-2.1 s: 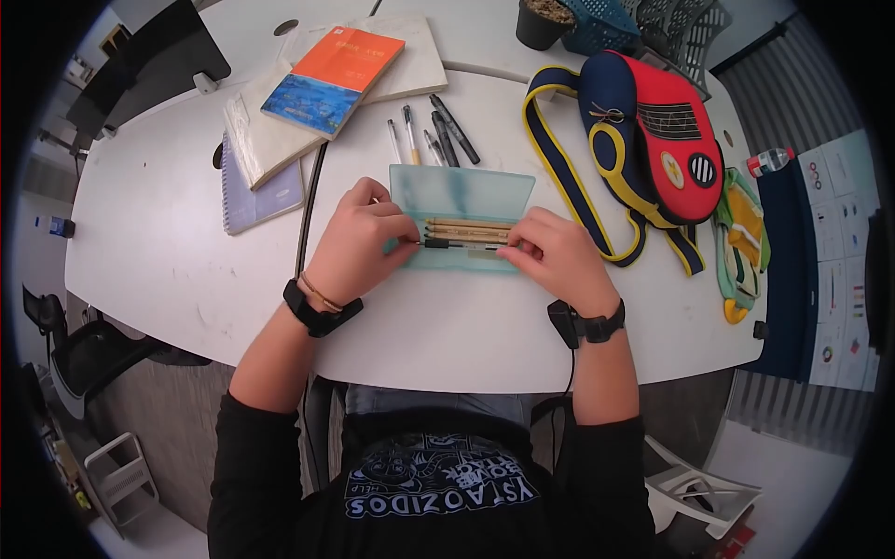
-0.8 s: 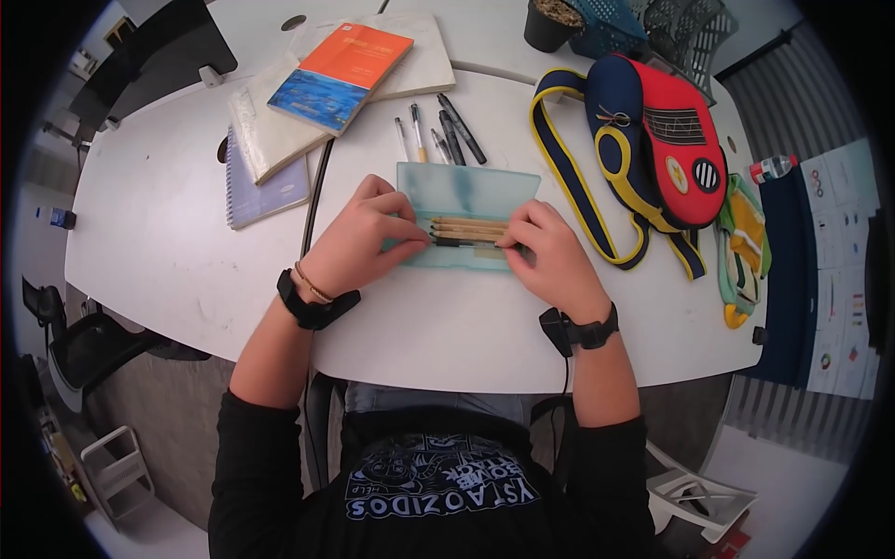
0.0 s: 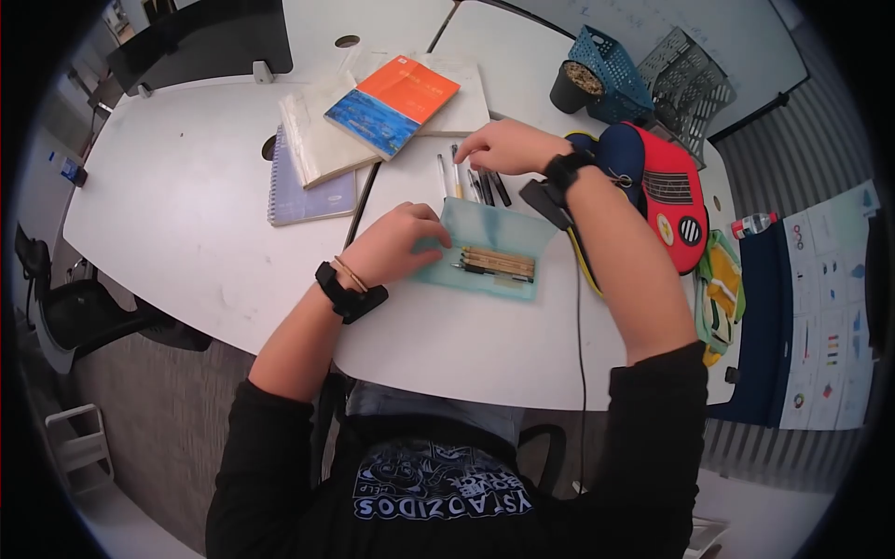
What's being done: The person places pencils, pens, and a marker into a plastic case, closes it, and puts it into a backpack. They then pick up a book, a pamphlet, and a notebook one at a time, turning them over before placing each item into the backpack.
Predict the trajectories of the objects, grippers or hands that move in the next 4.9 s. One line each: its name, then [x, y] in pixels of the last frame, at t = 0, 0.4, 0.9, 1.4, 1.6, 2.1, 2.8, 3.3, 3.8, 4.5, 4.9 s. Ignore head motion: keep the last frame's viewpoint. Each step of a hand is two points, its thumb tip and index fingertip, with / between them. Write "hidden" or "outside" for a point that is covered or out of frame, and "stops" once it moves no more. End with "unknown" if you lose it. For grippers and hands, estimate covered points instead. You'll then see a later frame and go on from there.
clear pen with beige grip: [456, 170] [456, 170] [597, 214] [542, 257] [533, 260] [524, 256] [507, 251] stops
left hand: [433, 257]/[445, 245] [433, 256]/[443, 243] [437, 257]/[448, 245] [442, 262]/[457, 251] [443, 262]/[457, 251] [462, 227]/[470, 238] [460, 246]/[465, 241] [456, 241]/[460, 233] stops
right hand: [471, 158]/[461, 157] [454, 158]/[456, 151] [615, 201]/[613, 183] [587, 245]/[570, 239] [581, 250]/[564, 244] [563, 271]/[555, 250] [557, 260]/[553, 252] [563, 258]/[559, 252] stops

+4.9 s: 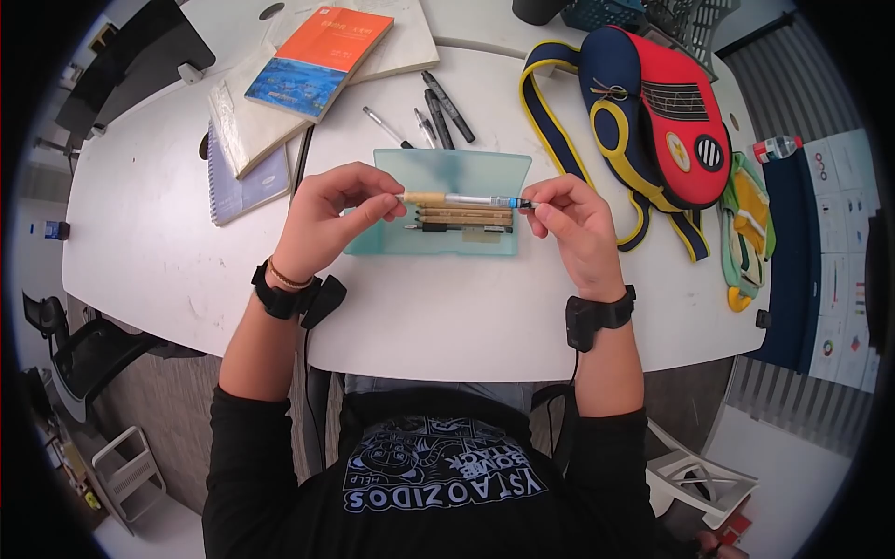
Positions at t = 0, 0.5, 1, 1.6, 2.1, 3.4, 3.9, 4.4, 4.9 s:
clear pen with beige grip: [464, 200] [465, 200] [466, 202] [459, 203] [456, 235] stops
clear pen with black grip and cap: [389, 129] [389, 129] [389, 129] [389, 129] [389, 129] [389, 129] [389, 129] [398, 132] [565, 167]
left hand: [389, 200]/[397, 192] [389, 200]/[397, 192] [392, 201]/[398, 196] [389, 201]/[389, 198] [391, 236]/[392, 228] [397, 241]/[388, 233] [394, 248]/[385, 235] [396, 250]/[383, 238] [394, 226]/[382, 223]
right hand: [540, 208]/[538, 199] [542, 210]/[537, 202] [541, 208]/[536, 200] [522, 215]/[525, 209] [511, 242]/[519, 232] [507, 239]/[502, 230] [402, 131]/[395, 131] [386, 124]/[384, 126] [593, 132]/[619, 88]

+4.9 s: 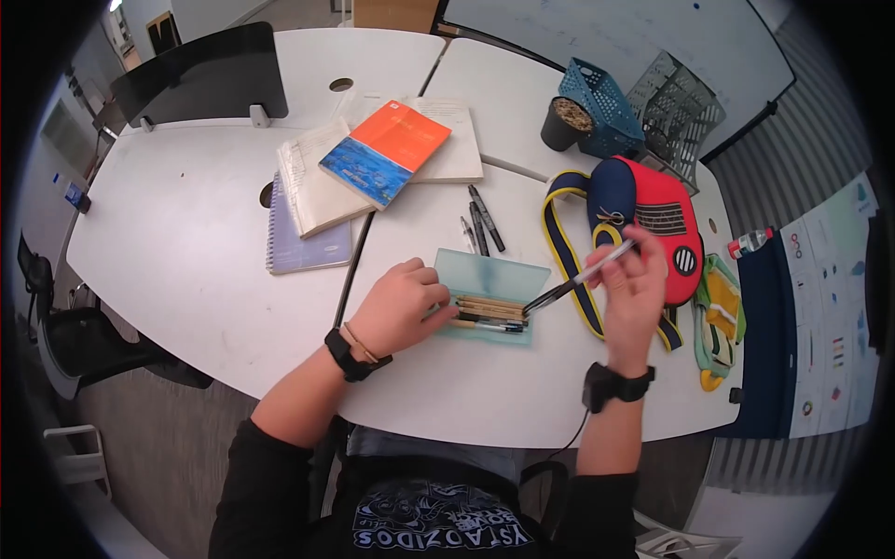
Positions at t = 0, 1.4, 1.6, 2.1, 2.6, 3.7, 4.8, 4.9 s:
clear pen with black grip and cap: [578, 278] [493, 295] [495, 296] [494, 297] [495, 300] [494, 302] [479, 325] [479, 328]
left hand: [448, 310]/[438, 306] [446, 283]/[448, 283] [449, 287]/[450, 286] [447, 286]/[449, 285] [450, 288]/[449, 292] [452, 292]/[448, 292] [442, 327]/[454, 313] [441, 329]/[452, 317]
right hand: [602, 257]/[621, 226] [552, 304]/[540, 302] [554, 303]/[541, 303] [554, 305]/[542, 306] [559, 306]/[547, 310] [557, 309]/[547, 311] [538, 334]/[540, 325] [539, 336]/[538, 328]

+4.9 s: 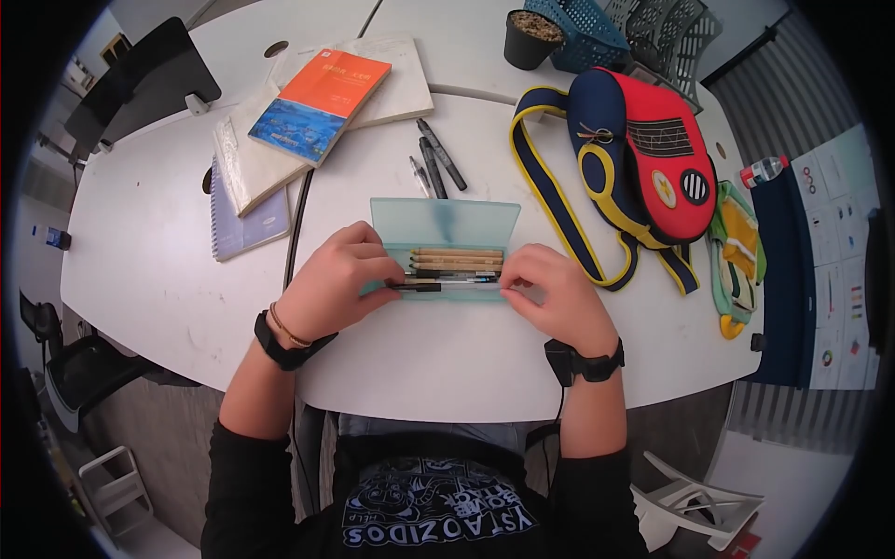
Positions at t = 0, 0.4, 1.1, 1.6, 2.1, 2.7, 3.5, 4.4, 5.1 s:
gray retractable pen: [421, 177] [421, 177] [421, 177] [421, 177] [450, 175] [504, 173] [459, 262] [450, 244] [448, 263]
left hand: [389, 296]/[397, 280] [393, 294]/[397, 282] [381, 263]/[383, 257] [366, 270]/[387, 246] [362, 274]/[376, 247] [366, 273]/[379, 246] [394, 278]/[400, 263] [381, 248]/[380, 250] [379, 266]/[382, 256]
right hand: [513, 291]/[511, 282] [509, 295]/[501, 292] [513, 291]/[504, 283] [545, 231]/[532, 219] [409, 178]/[409, 182] [566, 140]/[572, 123] [521, 238]/[516, 242] [521, 239]/[514, 242] [515, 262]/[513, 257]

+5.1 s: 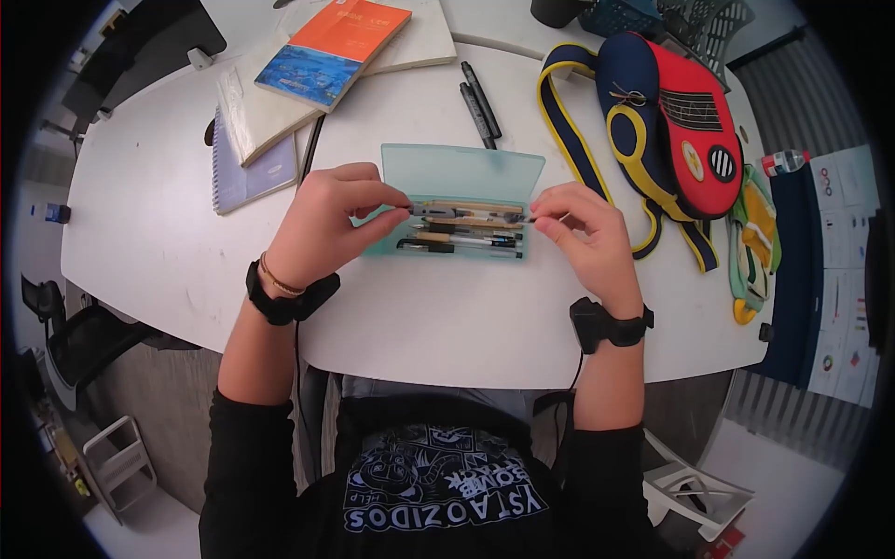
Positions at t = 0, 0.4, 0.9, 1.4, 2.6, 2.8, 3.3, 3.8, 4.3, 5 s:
gray retractable pen: [471, 214] [462, 238] stops
black marker: [478, 116] [478, 116] [478, 116] [478, 116] [483, 19] [527, 189] [474, 219] [467, 208] [463, 220] [463, 197]
left hand: [396, 215]/[399, 203] [394, 236]/[398, 225] [403, 243]/[404, 230] [405, 245]/[406, 228] [407, 228]/[401, 214] [410, 230]/[422, 200] [417, 239]/[430, 218] [406, 205]/[405, 206] [388, 186]/[386, 248] [398, 191]/[411, 186]
right hand: [544, 217]/[543, 212] [529, 246]/[532, 240] [524, 251]/[526, 239] [537, 227]/[540, 217] [493, 68]/[506, 36] [511, 212]/[588, 86] [525, 217]/[528, 194] [556, 202]/[537, 211] [546, 207]/[535, 241] [534, 207]/[531, 214]

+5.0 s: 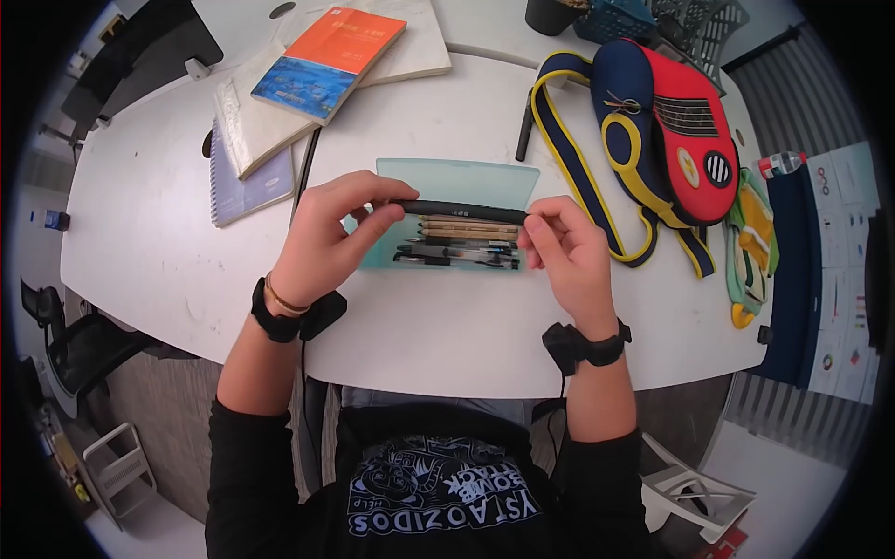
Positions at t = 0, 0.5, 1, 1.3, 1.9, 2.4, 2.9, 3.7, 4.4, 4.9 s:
black marker: [526, 129] [526, 129] [526, 129] [526, 129] [526, 129] [533, 169] [578, 176] [475, 201] [468, 206] [462, 211]
left hand: [395, 206]/[408, 201] [396, 225]/[413, 216] [404, 240]/[409, 234] [403, 239]/[413, 231] [379, 217]/[388, 204] [377, 226]/[385, 206] [419, 246]/[429, 222] [408, 225]/[411, 210] [407, 222]/[412, 206] [400, 210]/[410, 209]
right hand: [530, 220]/[527, 226] [522, 232]/[528, 220] [516, 238]/[523, 230] [515, 237]/[523, 232] [566, 195]/[548, 164] [560, 190]/[576, 184] [527, 233]/[558, 193] [559, 194]/[545, 185] [553, 193]/[528, 213] [545, 197]/[529, 235]

